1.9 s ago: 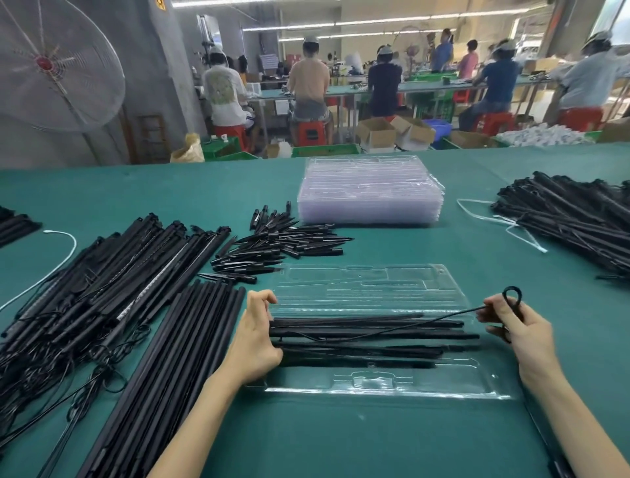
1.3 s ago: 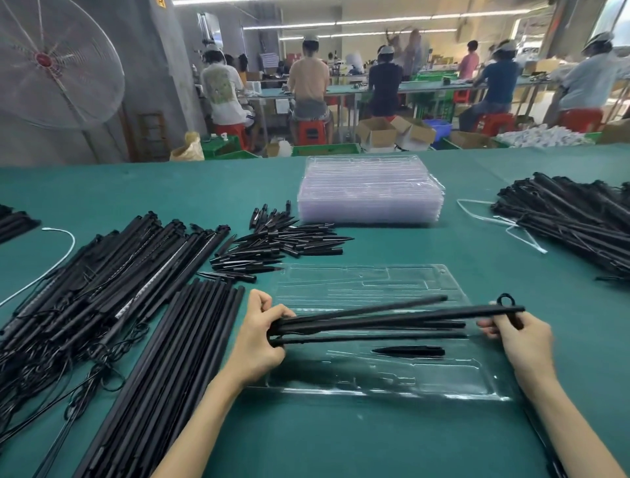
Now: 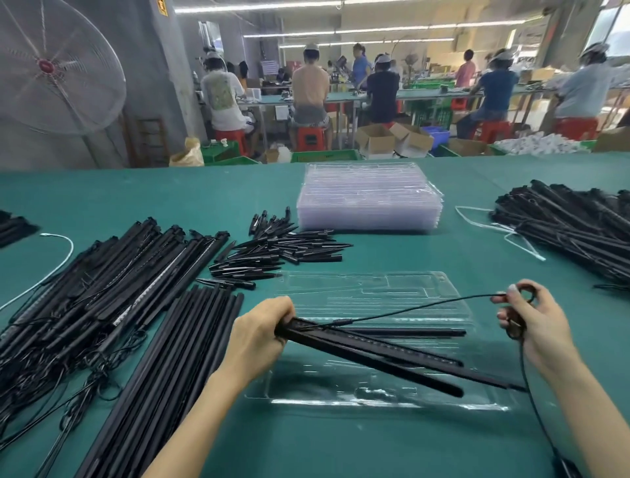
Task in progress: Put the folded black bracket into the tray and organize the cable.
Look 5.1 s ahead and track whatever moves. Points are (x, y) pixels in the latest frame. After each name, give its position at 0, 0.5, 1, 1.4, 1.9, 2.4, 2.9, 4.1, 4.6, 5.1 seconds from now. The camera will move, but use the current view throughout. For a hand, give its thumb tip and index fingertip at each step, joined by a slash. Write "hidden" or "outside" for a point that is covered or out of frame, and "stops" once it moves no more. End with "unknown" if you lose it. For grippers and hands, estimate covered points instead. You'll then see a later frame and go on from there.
folded black bracket with cable: (379, 353) (374, 344) (372, 346) (360, 344) (366, 344) (368, 348) (364, 347) (351, 346) (355, 352) (358, 353)
left hand: (276, 331)/(287, 322) (294, 358)/(303, 329) (308, 352)/(309, 327) (294, 352)/(291, 319) (295, 342)/(302, 326) (294, 336)/(304, 322) (295, 335)/(305, 326) (285, 349)/(316, 317) (376, 344)/(380, 311) (373, 343)/(378, 313)
right hand: (512, 289)/(518, 288) (508, 286)/(517, 285) (437, 300)/(430, 285) (355, 346)/(351, 340) (341, 356)/(333, 332) (373, 332)/(364, 330) (417, 369)/(417, 365) (394, 339)/(415, 340) (400, 336)/(415, 339) (429, 334)/(446, 339)

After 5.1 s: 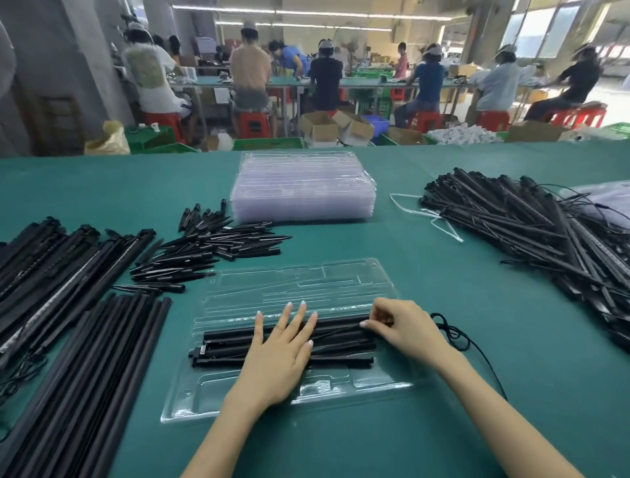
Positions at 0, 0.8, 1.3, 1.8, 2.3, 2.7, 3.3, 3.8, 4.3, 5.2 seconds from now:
left hand: (308, 336)/(312, 306) (323, 342)/(337, 327) (489, 422)/(456, 427) unknown
right hand: (361, 321)/(377, 324) (411, 314)/(432, 291) (414, 316)/(437, 328) (416, 317)/(438, 329) (415, 322)/(437, 332) (414, 320)/(438, 330) (414, 321)/(446, 335) stops

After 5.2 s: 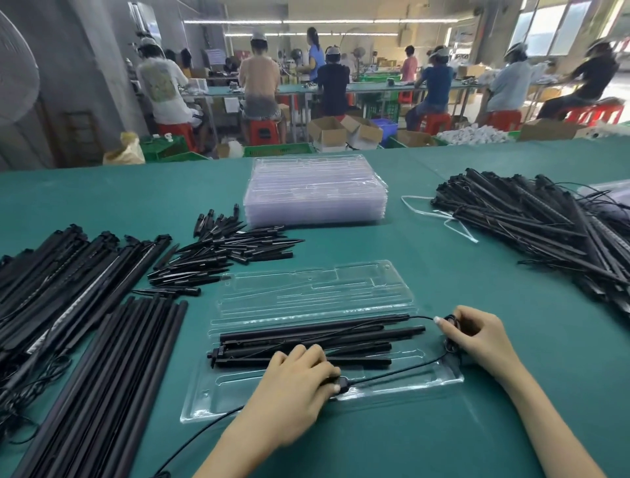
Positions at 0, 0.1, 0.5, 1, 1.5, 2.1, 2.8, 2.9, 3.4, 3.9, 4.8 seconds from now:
left hand: (338, 371)/(345, 354) (347, 350)/(350, 329) (367, 356)/(361, 314) (367, 357)/(365, 316) (371, 358)/(367, 319) (369, 366)/(374, 316) (391, 358)/(393, 327) (397, 365)/(395, 329) (396, 374)/(392, 330) (401, 367)/(407, 336) (403, 361)/(398, 325)
right hand: (434, 323)/(463, 337) (434, 323)/(456, 330) (444, 337)/(444, 335) (458, 344)/(438, 323) (433, 343)/(462, 359) (429, 349)/(422, 340) (416, 379)/(387, 362) (415, 372)/(387, 350) (406, 375)/(400, 361) (402, 367)/(404, 368) (419, 351)/(412, 329)

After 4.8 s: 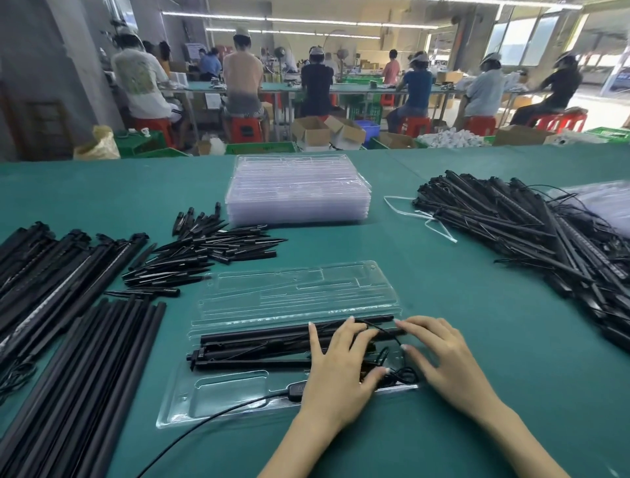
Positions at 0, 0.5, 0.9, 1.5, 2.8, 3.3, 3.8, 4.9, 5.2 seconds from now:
left hand: (386, 359)/(381, 323) (360, 351)/(375, 323) (363, 360)/(386, 330) (362, 363)/(386, 331) (363, 351)/(371, 313) (363, 363)/(392, 341) (376, 372)/(384, 342) outside (107, 450)/(108, 429)
right hand: (402, 349)/(394, 328) (415, 348)/(413, 311) (415, 342)/(412, 323) (418, 375)/(407, 381) (420, 359)/(397, 332) (400, 369)/(403, 364) (384, 383)/(384, 380) (384, 387)/(396, 378) (383, 387)/(394, 376)

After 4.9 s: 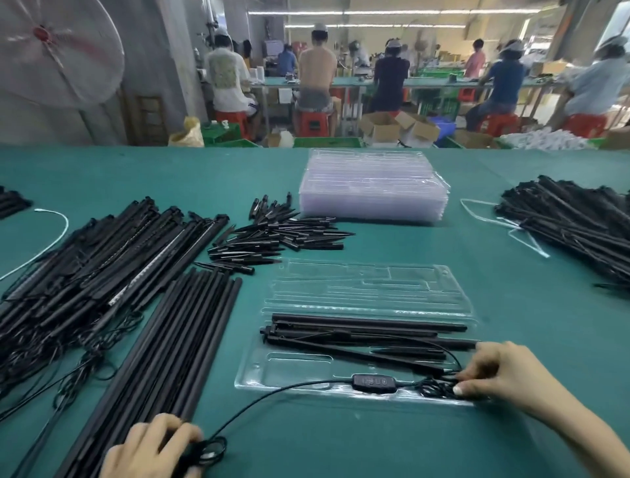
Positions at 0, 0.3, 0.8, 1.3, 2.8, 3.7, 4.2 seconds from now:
left hand: (213, 465)/(214, 447) (202, 395)/(204, 378) (201, 312)/(204, 292) (441, 430)/(444, 393) (440, 396)/(450, 384) (379, 360)/(377, 360) (396, 383)/(396, 370)
right hand: (453, 399)/(469, 392) (452, 398)/(467, 390) (452, 398)/(465, 388) (453, 397)/(464, 387) (397, 353)/(373, 331) (410, 342)/(420, 348) (442, 325)/(421, 333)

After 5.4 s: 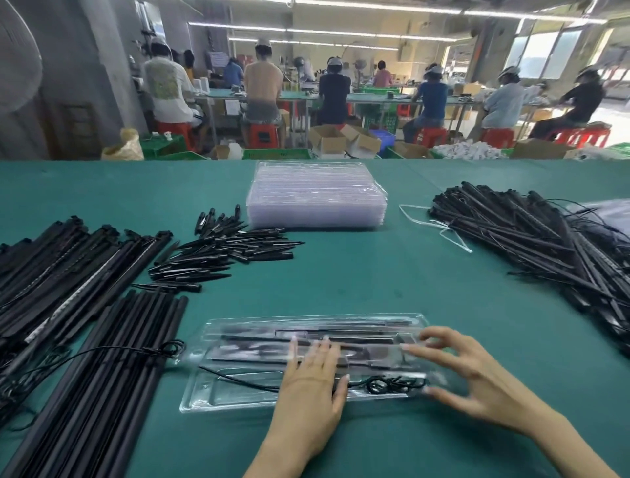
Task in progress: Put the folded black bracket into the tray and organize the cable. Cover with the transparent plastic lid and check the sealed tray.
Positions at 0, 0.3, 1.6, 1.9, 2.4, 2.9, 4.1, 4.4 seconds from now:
clear plastic tray with hinged lid: (313, 361) (312, 365) (327, 360) (328, 362) (325, 363) (328, 361) (325, 355) (328, 347)
left hand: (347, 368)/(339, 330) (337, 403)/(336, 365) (301, 339)/(304, 309) (285, 331)/(290, 305) (306, 330)/(310, 298) (277, 322)/(265, 279) (287, 319)/(293, 328) (290, 311)/(293, 324)
right hand: (422, 384)/(404, 345) (408, 395)/(393, 361) (334, 354)/(322, 322) (335, 355)/(324, 321) (334, 353)/(327, 317) (325, 330)/(313, 306) (321, 373)/(311, 379) (297, 361)/(288, 336)

